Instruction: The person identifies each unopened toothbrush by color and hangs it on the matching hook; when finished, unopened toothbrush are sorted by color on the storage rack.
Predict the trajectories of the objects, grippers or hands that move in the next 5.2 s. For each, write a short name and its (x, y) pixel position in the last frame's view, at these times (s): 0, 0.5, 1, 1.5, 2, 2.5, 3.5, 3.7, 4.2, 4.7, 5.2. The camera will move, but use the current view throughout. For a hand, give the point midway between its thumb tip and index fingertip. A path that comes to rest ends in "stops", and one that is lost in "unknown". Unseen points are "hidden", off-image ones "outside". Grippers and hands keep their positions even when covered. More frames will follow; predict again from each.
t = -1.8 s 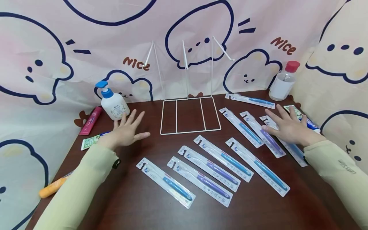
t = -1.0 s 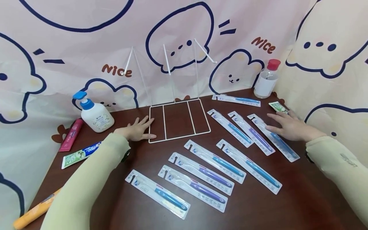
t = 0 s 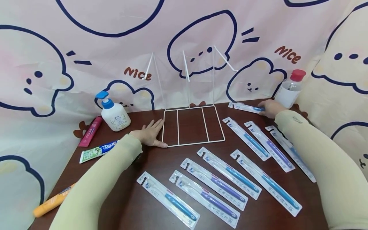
packaged blue toothbrush: (248, 109) (254, 108) (268, 101) (243, 107) (234, 99) (222, 83) (213, 73) stops
right hand: (255, 110) (258, 111) (261, 101) (237, 107) (229, 95) (217, 81) (210, 71) (211, 74) (245, 101) (279, 141) (282, 145)

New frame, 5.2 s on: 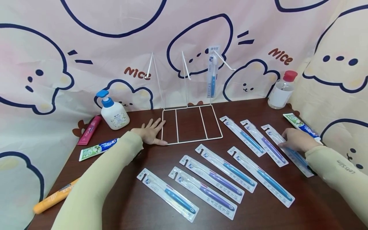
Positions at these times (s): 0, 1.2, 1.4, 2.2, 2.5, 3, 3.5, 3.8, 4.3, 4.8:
packaged blue toothbrush: (289, 151) (255, 106) (247, 99) (228, 89) (221, 81) (217, 77) stops
right hand: (276, 142) (248, 105) (241, 99) (221, 85) (215, 77) (212, 73) (215, 79) (223, 99) (233, 127) (233, 131)

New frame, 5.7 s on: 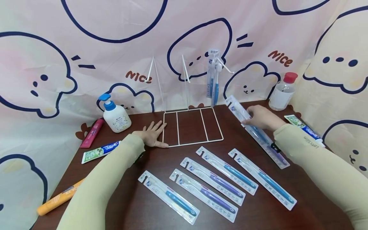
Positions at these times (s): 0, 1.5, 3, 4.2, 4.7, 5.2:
packaged blue toothbrush: (250, 123) (234, 97) (220, 83) (217, 84) stops
right hand: (240, 119) (227, 95) (214, 85) (247, 162) (251, 170) (254, 169)

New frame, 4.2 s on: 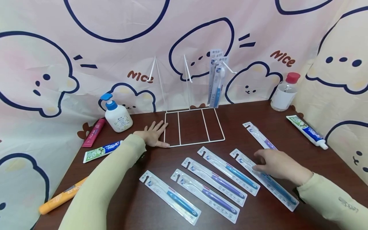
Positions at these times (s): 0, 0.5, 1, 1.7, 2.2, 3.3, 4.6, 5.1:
packaged blue toothbrush: (265, 179) (263, 178) (264, 175) (256, 120) (239, 100) (225, 87) stops
right hand: (249, 162) (253, 170) (256, 169) (249, 120) (231, 99) (219, 85) (218, 156) (218, 159)

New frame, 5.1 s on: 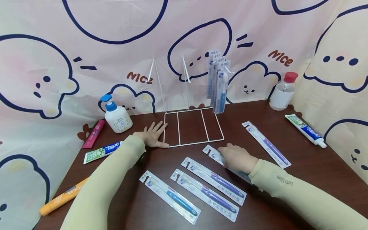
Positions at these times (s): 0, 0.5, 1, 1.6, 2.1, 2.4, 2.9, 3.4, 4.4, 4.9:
packaged blue toothbrush: (227, 164) (229, 156) (234, 133) (237, 100) (233, 98) (230, 95) (228, 93) (224, 92) stops
right hand: (218, 158) (224, 156) (226, 132) (228, 94) (224, 91) (222, 88) (220, 87) (222, 99) (195, 185) (199, 193)

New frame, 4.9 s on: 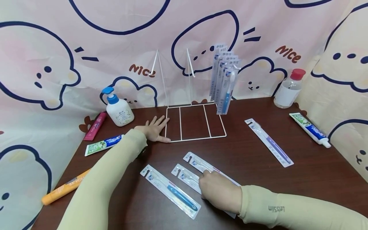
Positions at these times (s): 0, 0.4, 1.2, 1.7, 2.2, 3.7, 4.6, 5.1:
packaged purple toothbrush: (202, 190) (204, 190) (200, 164) (195, 119) (197, 102) (189, 75) stops
packaged purple toothbrush: (213, 171) (213, 171) (213, 171) (213, 171) (213, 171) (213, 171) (217, 169) (220, 162)
right hand: (200, 189) (203, 189) (199, 168) (192, 128) (191, 107) (194, 119) (213, 170) (213, 160)

